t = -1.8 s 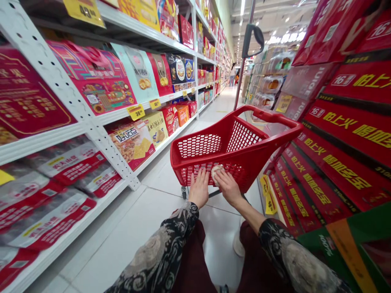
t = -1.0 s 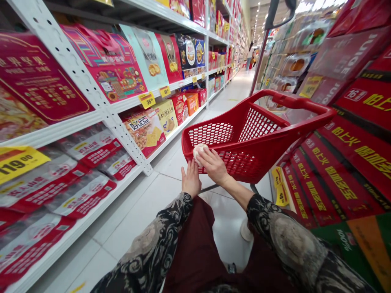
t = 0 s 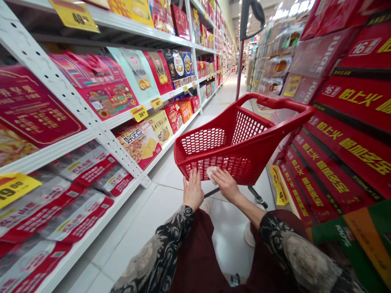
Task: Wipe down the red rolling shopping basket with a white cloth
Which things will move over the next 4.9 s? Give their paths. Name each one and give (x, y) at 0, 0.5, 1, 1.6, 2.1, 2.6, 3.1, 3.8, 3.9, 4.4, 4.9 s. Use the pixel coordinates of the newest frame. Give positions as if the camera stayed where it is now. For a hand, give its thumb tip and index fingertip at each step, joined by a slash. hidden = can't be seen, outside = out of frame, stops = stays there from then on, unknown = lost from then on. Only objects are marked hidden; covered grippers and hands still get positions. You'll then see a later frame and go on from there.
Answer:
red rolling shopping basket: (230, 146) (229, 145) (229, 144) (227, 146) (226, 146) (226, 150) (230, 155) (231, 157) (230, 155) (227, 152) (224, 150)
white cloth: (212, 172) (221, 166) (235, 162) (249, 158) (269, 146) (258, 138) (252, 148) (245, 156) (240, 160) (233, 168) (234, 164)
left hand: (198, 190)/(199, 171) (212, 186)/(214, 167) (230, 179)/(234, 163) (242, 171)/(245, 155) (222, 165)/(220, 147) (210, 175)/(207, 157) (215, 189)/(211, 167) (215, 201)/(214, 174) (218, 202)/(215, 174) (228, 203)/(227, 175) (215, 195)/(214, 170)
right hand: (218, 179)/(210, 175) (226, 177)/(219, 172) (240, 172)/(233, 168) (254, 169)/(246, 163) (272, 157)/(264, 150) (258, 145)/(250, 138) (250, 150)/(244, 148) (249, 166)/(238, 158) (245, 171)/(234, 163) (240, 176)/(227, 170) (237, 175)/(227, 170)

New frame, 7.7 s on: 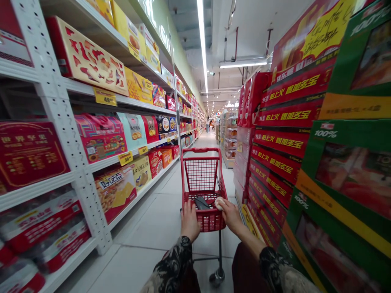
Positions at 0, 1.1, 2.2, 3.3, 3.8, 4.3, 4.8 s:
red rolling shopping basket: (203, 191) (210, 193) (214, 191) (214, 193) (214, 191) (214, 189) (213, 186)
white cloth: (219, 203) (217, 211) (212, 206) hidden (212, 206) (211, 206) (208, 211)
left hand: (196, 224)/(194, 206) (195, 209)/(194, 201) (198, 222)/(200, 206) (198, 220)/(201, 209) unknown
right hand: (223, 211)/(215, 203) (221, 215)/(214, 208) (216, 215)/(210, 208) unknown

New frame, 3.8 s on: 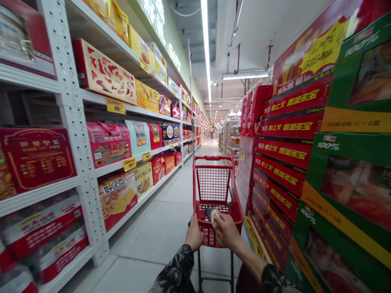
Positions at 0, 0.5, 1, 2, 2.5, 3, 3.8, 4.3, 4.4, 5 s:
red rolling shopping basket: (216, 201) (216, 199) (216, 196) (209, 194) (207, 195) stops
white cloth: (214, 217) (213, 217) (210, 223) (189, 219) (193, 225) (203, 237) (198, 236) (186, 227) (189, 230) (191, 221)
right hand: (218, 226)/(211, 217) (217, 219)/(211, 212) (214, 216)/(212, 212) (193, 227)/(188, 222) (195, 235)/(190, 230) (205, 242)/(200, 238) (200, 241)/(196, 238) (185, 233)/(181, 231) (188, 239)/(185, 238) (198, 224)/(192, 219)

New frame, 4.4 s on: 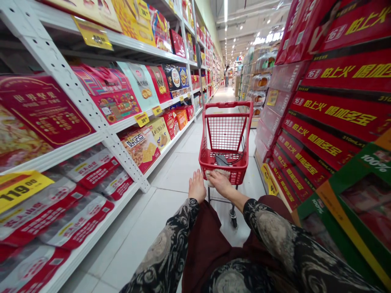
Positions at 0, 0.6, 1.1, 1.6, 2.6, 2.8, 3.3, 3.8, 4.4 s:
red rolling shopping basket: (225, 146) (226, 145) (229, 147) (236, 146) (239, 146) (237, 147) (236, 147) (238, 143) (238, 142)
white cloth: (211, 175) (214, 168) (247, 164) (241, 164) (236, 165) (257, 162) (255, 163) (241, 167) (242, 169)
left hand: (202, 188)/(203, 172) (205, 175)/(207, 162) (216, 182)/(218, 166) (222, 184)/(225, 167) (227, 184)/(229, 168) (225, 185)/(227, 168) (225, 186)/(228, 168) (241, 172)/(240, 161) (240, 171)/(239, 163)
right hand: (211, 181)/(207, 180) (220, 171)/(214, 166) (251, 170)/(247, 160) (246, 175)/(241, 166) (242, 174)/(236, 163) (256, 170)/(253, 160) (258, 172)/(252, 162) (247, 177)/(244, 160) (263, 172)/(252, 168)

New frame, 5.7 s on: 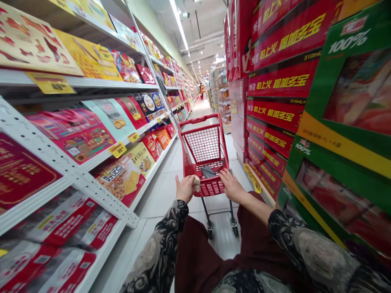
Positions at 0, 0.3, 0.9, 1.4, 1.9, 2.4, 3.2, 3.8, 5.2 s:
red rolling shopping basket: (205, 158) (203, 158) (204, 161) (198, 165) (192, 168) (190, 171) (193, 173) stops
white cloth: (196, 183) (200, 183) (209, 182) (211, 180) (214, 175) (208, 172) (158, 170) (173, 170) (191, 171)
left hand: (192, 183)/(196, 178) (196, 184)/(200, 179) (204, 184)/(210, 177) (207, 181)/(212, 175) (209, 179)/(214, 171) (204, 178)/(209, 169) (160, 177)/(161, 168) (175, 175)/(176, 166) (189, 174)/(191, 166)
right hand: (226, 185)/(218, 173) (232, 183)/(221, 172) (229, 182)/(221, 173) (221, 187)/(216, 182) (224, 184)/(218, 175) (227, 182)/(220, 171) (224, 181)/(217, 169) (225, 182)/(219, 169) (228, 182)/(221, 169)

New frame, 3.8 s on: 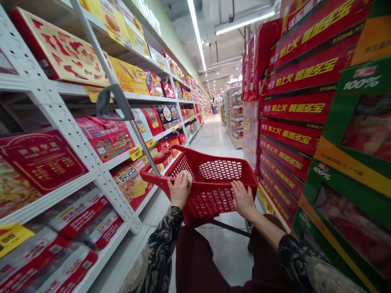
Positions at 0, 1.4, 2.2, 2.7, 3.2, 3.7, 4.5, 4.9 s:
red rolling shopping basket: (205, 184) (207, 182) (204, 182) (201, 180) (199, 179) (200, 180) (206, 183) (206, 184)
white cloth: (187, 178) (203, 181) (223, 189) (231, 188) (247, 186) (252, 181) (241, 181) (245, 183)
left hand: (189, 183)/(190, 175) (202, 184)/(204, 176) (209, 194)/(203, 180) (209, 193)/(203, 180) (210, 191)/(203, 177) (213, 192)/(205, 178) (217, 193)/(212, 179) (201, 193)/(204, 177)
right hand: (237, 197)/(231, 183) (240, 198)/(233, 183) (226, 190)/(221, 183) (233, 189)/(230, 182) (249, 188)/(240, 180) (256, 183)/(253, 174) (247, 191)/(240, 181) (247, 190)/(239, 180)

